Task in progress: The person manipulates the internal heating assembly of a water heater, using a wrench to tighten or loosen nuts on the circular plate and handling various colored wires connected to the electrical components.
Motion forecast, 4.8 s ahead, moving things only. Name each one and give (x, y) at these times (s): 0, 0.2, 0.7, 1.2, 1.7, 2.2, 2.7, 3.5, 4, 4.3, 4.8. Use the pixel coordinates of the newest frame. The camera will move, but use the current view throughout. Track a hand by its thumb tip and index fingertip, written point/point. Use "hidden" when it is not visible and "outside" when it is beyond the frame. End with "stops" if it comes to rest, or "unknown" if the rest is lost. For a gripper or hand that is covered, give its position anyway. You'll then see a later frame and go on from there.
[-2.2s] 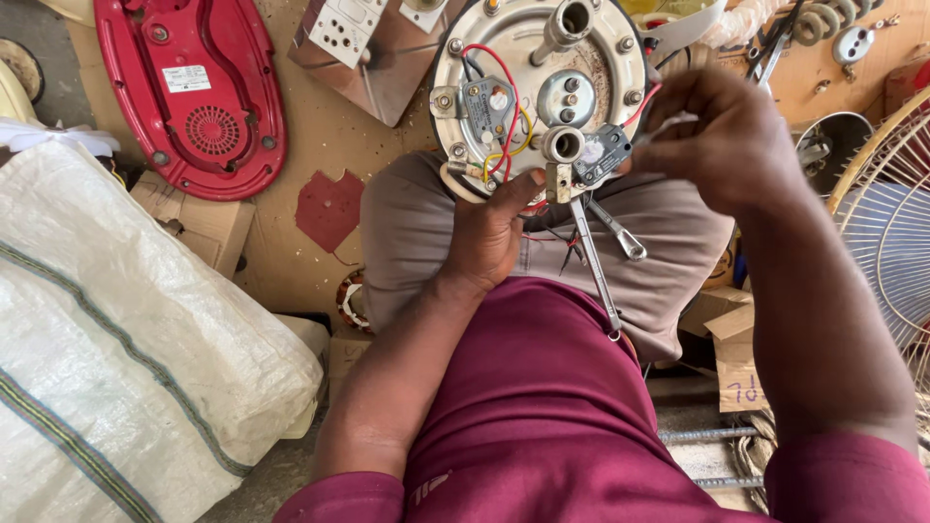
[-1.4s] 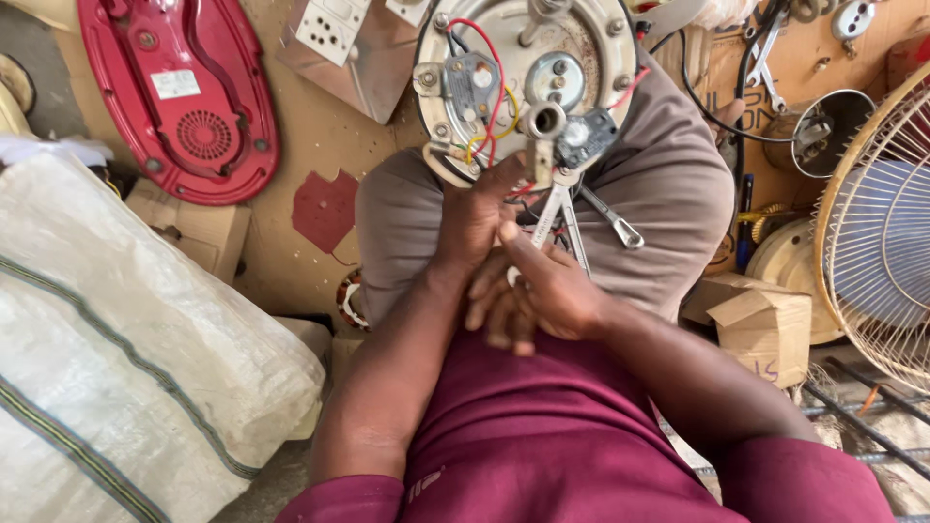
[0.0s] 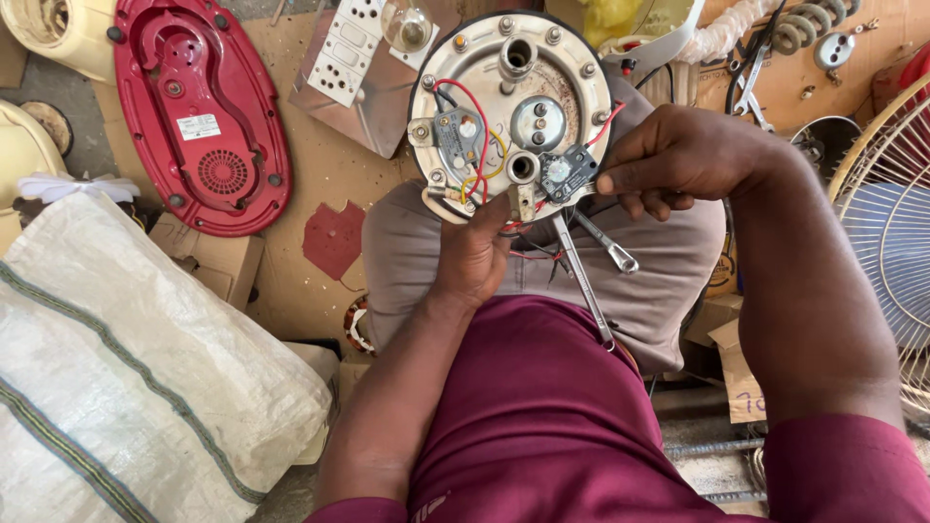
small open-end wrench: (590, 189) (597, 184) (592, 199) (595, 196) (600, 193) (594, 189) (587, 210) (588, 212) (582, 210) (580, 216) (558, 246)
right hand: (604, 183)/(620, 204) (607, 180)/(619, 187) (613, 194)/(622, 187) (612, 192)/(615, 174) (618, 190)/(622, 194) (607, 181)/(615, 176) (604, 219)/(602, 234) (609, 215)/(595, 242) (599, 213)/(587, 236) (597, 215)/(575, 244) (541, 319)/(534, 238)

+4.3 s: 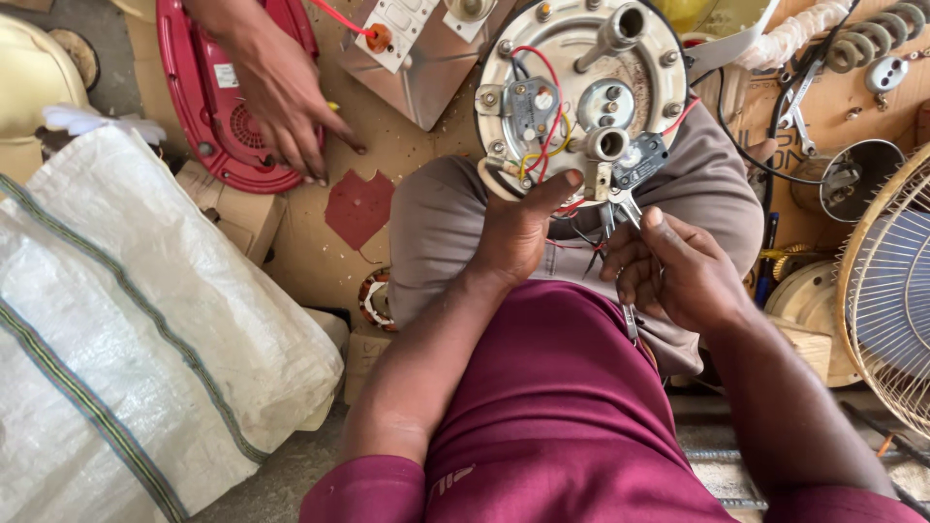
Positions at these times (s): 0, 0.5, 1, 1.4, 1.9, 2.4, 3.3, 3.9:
round water heater tank assembly with wires: (581, 92) (585, 93) (557, 90) (537, 106) (528, 104) (550, 108) stops
small open-end wrench: (632, 212) (612, 238) (625, 221) (599, 224) (574, 250) (617, 215) (613, 202) (621, 200)
left hand: (572, 180)/(559, 137) (573, 175)/(569, 143) (549, 158)/(566, 138) (542, 165)/(557, 162) (521, 173)/(527, 147) (544, 184)/(540, 156) (552, 177)/(561, 156) (551, 179)/(561, 158)
right hand: (652, 212)/(621, 240) (589, 310)/(584, 228) (544, 298)/(534, 247) (593, 239)/(563, 225) (608, 286)/(592, 245) (648, 229)/(628, 218) (620, 209)/(630, 241) (628, 206)/(640, 241)

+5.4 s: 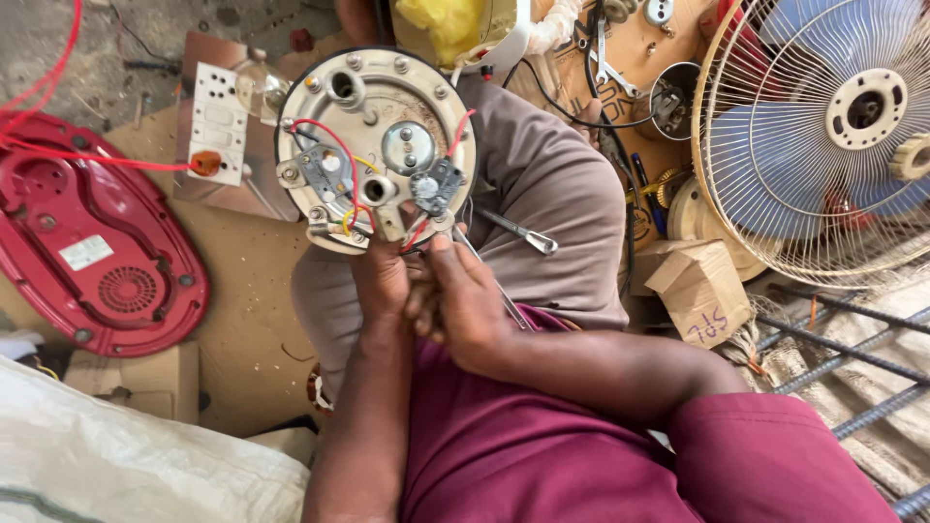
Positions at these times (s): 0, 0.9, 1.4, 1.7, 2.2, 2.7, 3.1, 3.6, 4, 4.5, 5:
small open-end wrench: (443, 235) (490, 219) (461, 213) (452, 220) (448, 231) (479, 246) (483, 211) (470, 204) (458, 219) (464, 195) (453, 205)
left hand: (391, 213)/(382, 193) (398, 217)/(402, 192) (398, 216)/(391, 189) (395, 212)/(398, 193) (398, 212)/(385, 192) (398, 203)/(395, 181) (394, 203)/(393, 180) (395, 203)/(396, 180) (394, 203)/(385, 175) (396, 204)/(398, 179) (395, 203)/(399, 180)
right hand: (445, 240)/(422, 265) (506, 225)/(496, 221) (474, 218)/(471, 222) (468, 216)/(469, 253) (465, 231)/(459, 265) (485, 262)/(474, 277) (502, 212)/(497, 219) (487, 203)/(482, 217) (474, 221)/(459, 237) (480, 196)/(478, 195) (461, 210)/(490, 233)

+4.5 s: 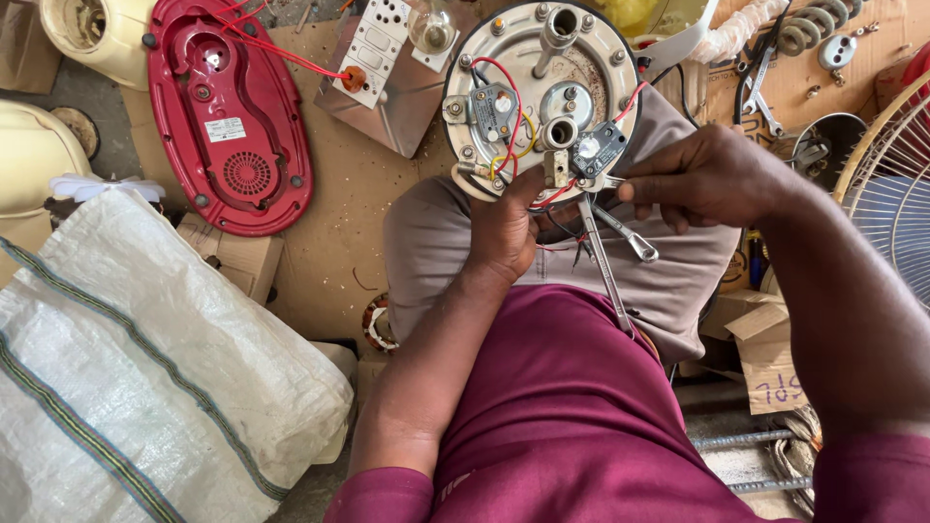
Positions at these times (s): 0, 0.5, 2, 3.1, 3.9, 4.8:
small open-end wrench: (610, 183) (599, 189) (591, 196) (606, 182) (589, 186) (591, 197)
left hand: (541, 170)/(546, 149) (541, 169)/(546, 150) (543, 166)/(530, 145) (543, 156)/(540, 133) (544, 159)/(525, 128) (545, 155)/(523, 133)
right hand: (630, 188)/(622, 187) (607, 195)/(625, 228) (601, 201)/(597, 239) (627, 182)/(625, 213) (596, 188)/(611, 234) (605, 201)/(602, 239)

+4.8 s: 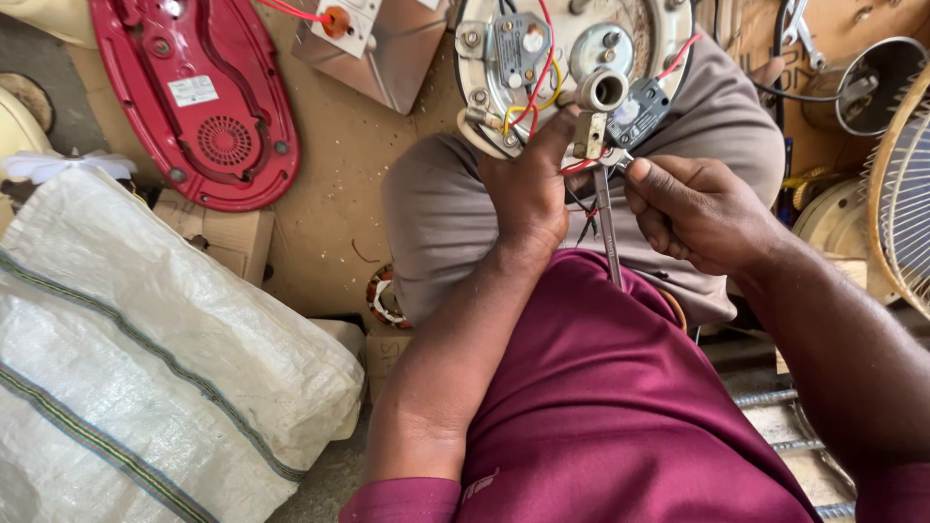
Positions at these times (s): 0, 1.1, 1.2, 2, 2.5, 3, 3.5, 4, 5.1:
round water heater tank assembly with wires: (573, 51) (545, 46) (545, 44) (551, 36) (544, 82) (548, 72) (551, 96) (550, 96) (555, 103)
small open-end wrench: (623, 161) (628, 150) (629, 142) (645, 127) (633, 138) (639, 122) hidden hidden hidden
orange plug with red wires: (334, 22) (334, 22) (334, 22) (334, 22) (323, 34) outside outside outside outside
left hand: (570, 114)/(543, 88) (556, 121)/(547, 96) (554, 118)/(546, 95) (528, 160)/(512, 110) (346, 47)/(321, 34) outside outside outside outside
right hand: (639, 165)/(635, 208) (646, 153)/(643, 170) (653, 140)/(649, 155) (662, 117)/(666, 125) (646, 134)/(651, 137) (651, 126)/(644, 124) (650, 139)/(644, 135) (649, 133)/(641, 130) (648, 135)/(654, 142)

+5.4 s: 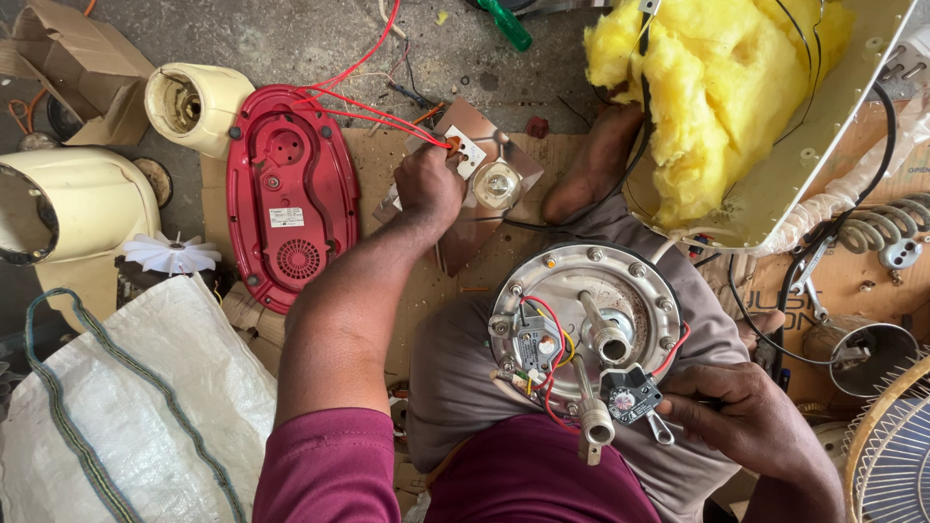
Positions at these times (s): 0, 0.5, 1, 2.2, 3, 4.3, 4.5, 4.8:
round water heater tank assembly with wires: (584, 336) (592, 335) (593, 335) (592, 333) (592, 332) (585, 319) (588, 304) (566, 296)
small open-end wrench: hidden hidden hidden hidden hidden (655, 394) (669, 399) (772, 429)
orange plug with red wires: (452, 145) (454, 145) (455, 146) (456, 145) (456, 145) (460, 67) hidden hidden
left hand: (446, 169)/(447, 161) (449, 170)/(448, 159) (450, 168)/(447, 158) (457, 165)/(447, 154) (458, 160)/(445, 153) (412, 192)/(416, 197) (455, 317)/(458, 316) (545, 403)/(546, 391)
right hand: (663, 409)/(663, 405) (668, 413)/(663, 405) (665, 409)/(665, 405) (667, 409)/(661, 405) (668, 408)/(662, 402) (659, 398)/(672, 412) (705, 406)/(698, 396) (746, 439)/(744, 440)

